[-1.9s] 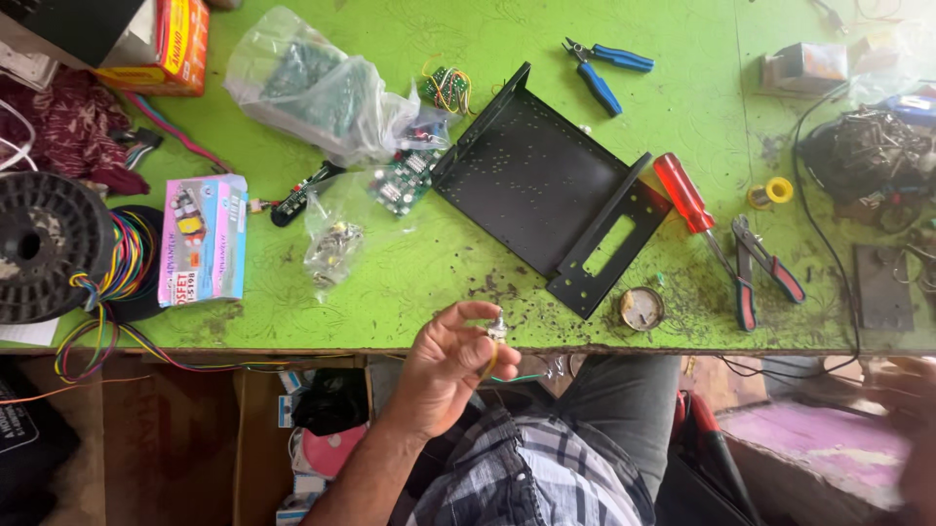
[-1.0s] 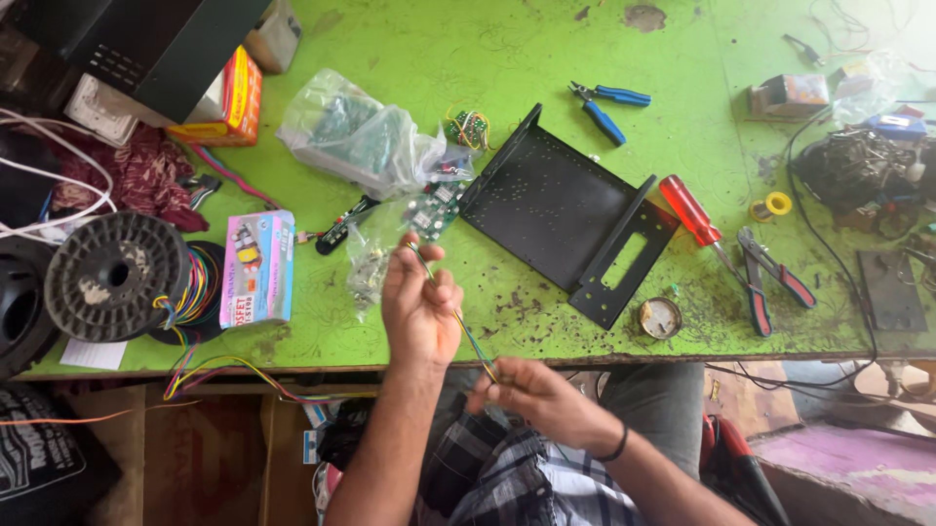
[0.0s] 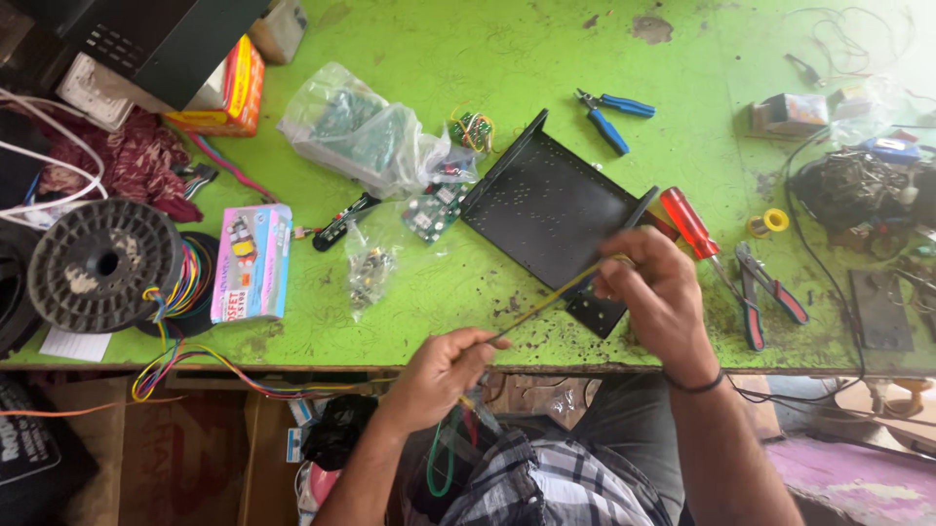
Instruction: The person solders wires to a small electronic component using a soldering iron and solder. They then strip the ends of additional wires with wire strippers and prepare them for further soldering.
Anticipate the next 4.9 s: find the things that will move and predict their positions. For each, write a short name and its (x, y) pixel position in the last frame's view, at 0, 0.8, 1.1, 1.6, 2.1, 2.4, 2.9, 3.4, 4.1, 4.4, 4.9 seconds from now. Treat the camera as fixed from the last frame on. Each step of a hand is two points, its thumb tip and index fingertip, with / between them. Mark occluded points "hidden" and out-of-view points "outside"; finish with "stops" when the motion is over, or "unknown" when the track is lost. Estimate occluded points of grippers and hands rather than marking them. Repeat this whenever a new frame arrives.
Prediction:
small metal potentiometer with wire leads: (620, 263) (638, 256) (611, 283) (621, 280) (607, 249) (620, 250) (600, 233) (577, 240) stops
blue-handled wire cutters: (607, 113) (607, 113) (607, 113) (607, 113) (607, 113) (607, 113) (607, 113) (649, 95) (570, 352) (561, 346) (560, 349)
loose bundle of multicolored wires: (271, 392) (290, 380) (288, 386) (285, 395) (297, 351) (315, 335) (291, 392) (296, 385) stops
left hand: (495, 347)/(511, 343) (479, 259)/(487, 247) (548, 295)/(534, 225) (518, 273)/(514, 265) (520, 199)/(515, 204) (531, 182)/(519, 187) (493, 256)/(493, 252) (504, 290)/(520, 272) (522, 337)/(548, 302) stops
right hand: (599, 272)/(594, 259) (642, 259)/(634, 250) (599, 281)/(597, 273) (599, 279)/(595, 268) (595, 239)/(599, 232) (606, 238)/(611, 229) (606, 122)/(640, 76) (634, 88)/(649, 89) (553, 387)/(549, 324) (543, 382)/(542, 318) (540, 381)/(538, 325)

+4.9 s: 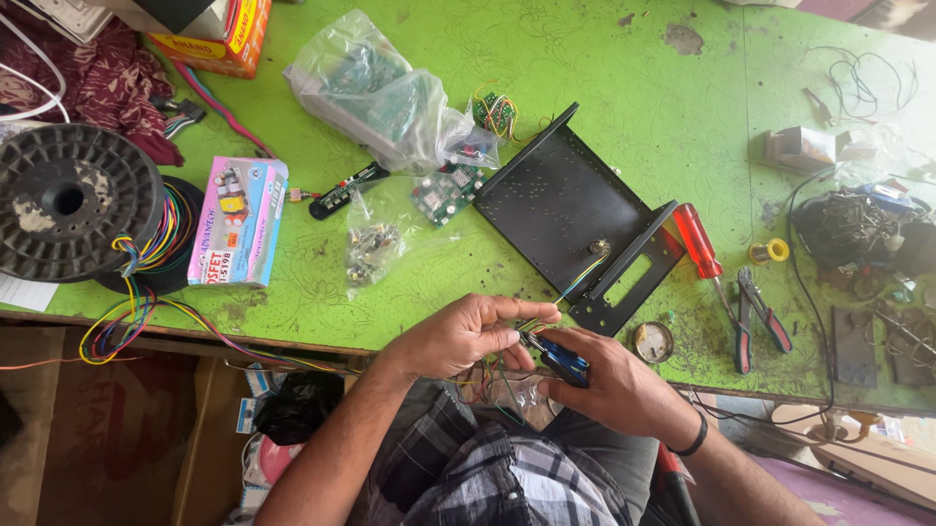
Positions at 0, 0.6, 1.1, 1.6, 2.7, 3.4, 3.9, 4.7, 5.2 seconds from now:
small metal potentiometer with wire leads: (598, 248) (598, 250) (597, 241) (604, 235) (580, 243) (481, 337) (520, 365) (517, 373) (492, 374)
blue-handled wire cutters: (560, 358) (559, 359) (681, 291) (702, 173) (705, 181) stops
left hand: (521, 338)/(553, 308) (520, 339)/(551, 310) (520, 292)/(536, 248) (621, 154)/(630, 156) (611, 123)/(604, 71) (508, 341)/(514, 343) (520, 368)/(531, 370) (538, 391)/(538, 373) (524, 386)/(517, 382)
right hand: (539, 390)/(540, 331) (545, 389)/(540, 337) (643, 304)/(663, 260) (676, 168)/(714, 145) (577, 258)/(578, 228) (627, 364)/(625, 352) (545, 387)/(543, 361) (558, 395)/(557, 372) (541, 407)/(544, 389)

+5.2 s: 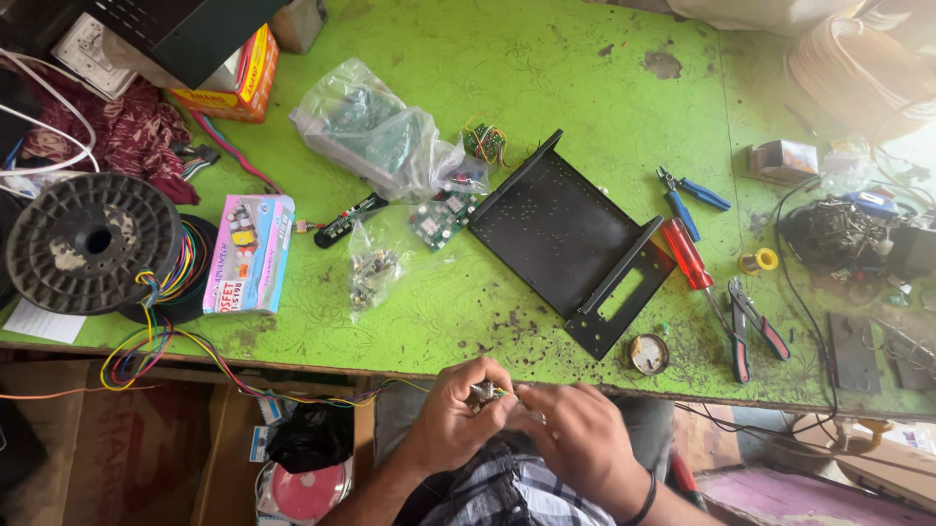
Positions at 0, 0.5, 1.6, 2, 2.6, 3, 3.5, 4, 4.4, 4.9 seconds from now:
small metal potentiometer with wire leads: (484, 392) (491, 401) (476, 401) (477, 406) (478, 411) (485, 403) hidden hidden hidden hidden
left hand: (514, 402)/(509, 398) (518, 411)/(515, 398) (514, 403)/(507, 396) (502, 401)/(505, 390) (515, 414)/(509, 408) (530, 405)/(520, 391) (543, 399)/(536, 406) (529, 409)/(527, 396) (537, 416)/(532, 400) (542, 406)/(538, 400)
right hand: (532, 423)/(536, 405) (536, 406)/(533, 412) (526, 402)/(520, 427) (523, 404)/(518, 426) (525, 425)/(517, 433) (539, 405)/(528, 421) (567, 418)/(562, 394) (542, 426)/(545, 407) (551, 409)/(554, 431) (549, 402)/(541, 425)

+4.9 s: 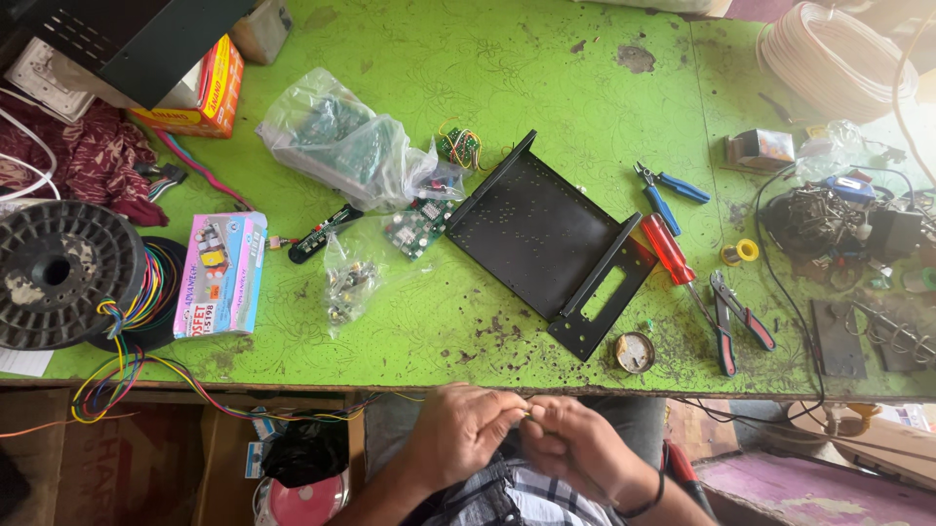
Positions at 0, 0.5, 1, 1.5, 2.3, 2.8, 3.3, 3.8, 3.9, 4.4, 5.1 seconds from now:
right hand: (534, 408)/(528, 432) (536, 413)/(532, 430) (531, 403)/(531, 424) (528, 408)/(527, 411) (545, 393)/(545, 424) (540, 396)/(539, 433) (541, 400)/(550, 433) (538, 403)/(532, 428) (545, 402)/(539, 432) (536, 408)/(529, 434) (531, 415)/(527, 426)

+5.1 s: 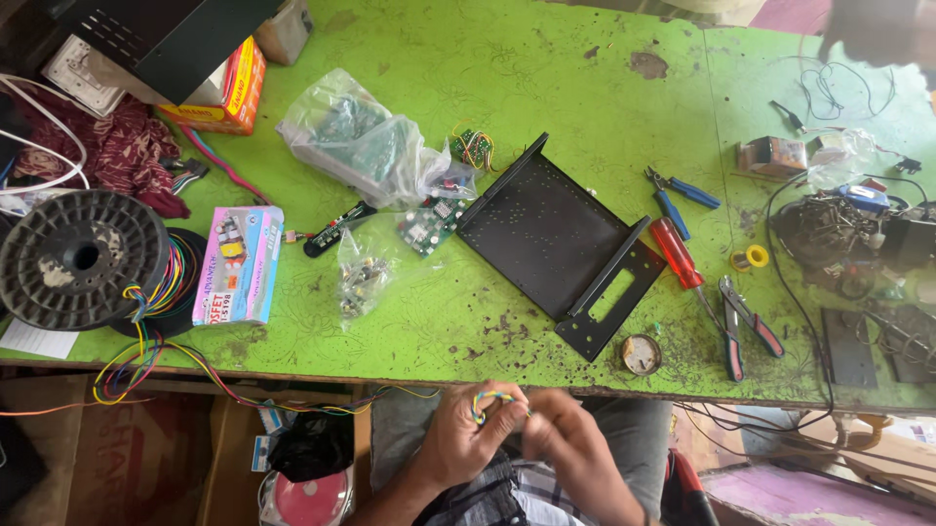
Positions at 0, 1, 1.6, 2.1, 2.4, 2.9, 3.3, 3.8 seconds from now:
small metal potentiometer with wire leads: (480, 415) (473, 406) (487, 429) (472, 351) (460, 372) (523, 380) (541, 372) (607, 331)
left hand: (527, 409)/(525, 401) (517, 393)/(515, 389) (529, 410)/(523, 399) (503, 359)/(506, 342) (490, 385)/(495, 364) (530, 396)/(537, 351) (508, 405)/(539, 345) (490, 357)/(475, 349)
right hand: (535, 413)/(530, 424) (533, 404)/(529, 409) (544, 411)/(533, 421) (654, 345)/(649, 338) (622, 337)/(633, 306) (546, 391)/(547, 359) (532, 397)/(550, 353) (602, 343)/(596, 321)

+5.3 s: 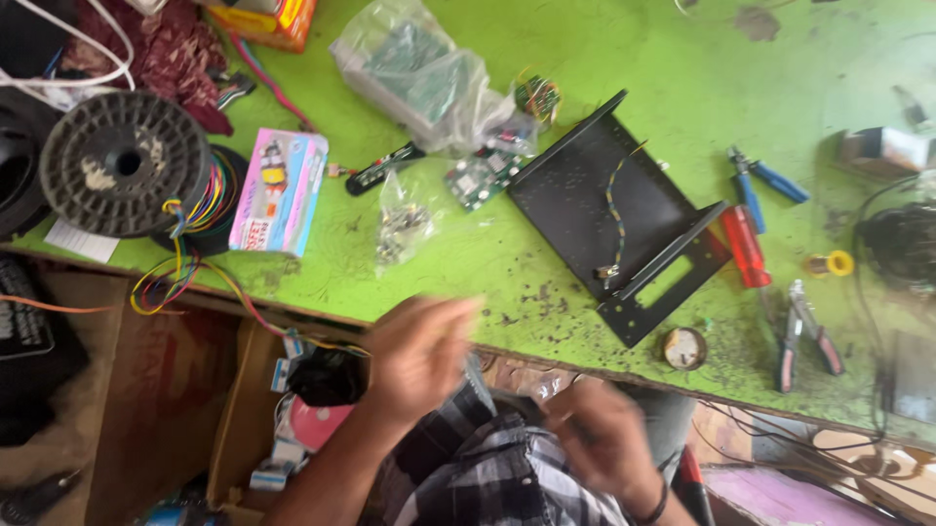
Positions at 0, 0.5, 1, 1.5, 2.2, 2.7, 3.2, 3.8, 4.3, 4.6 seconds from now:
loose bundle of multicolored wires: (278, 330) (262, 340) (279, 364) (353, 296) (385, 318) (419, 336) (432, 358) (428, 335) (423, 329) (419, 329)
left hand: (463, 312)/(464, 296) (436, 358)/(425, 324) (441, 366)/(439, 370) (352, 293)/(363, 296) (402, 318)/(411, 327) (442, 334)/(446, 341) (456, 361)/(474, 347) (471, 333)/(481, 337) (454, 318)/(466, 322) (459, 324)/(465, 320)
right hand: (546, 410)/(545, 400) (434, 348)/(432, 313) (484, 373)/(466, 386) (850, 386)/(830, 376) (534, 405)/(535, 366) (503, 362)/(501, 346) (529, 356)/(523, 337) (586, 374)/(582, 361) (743, 378)/(724, 317) (675, 373)/(659, 354)

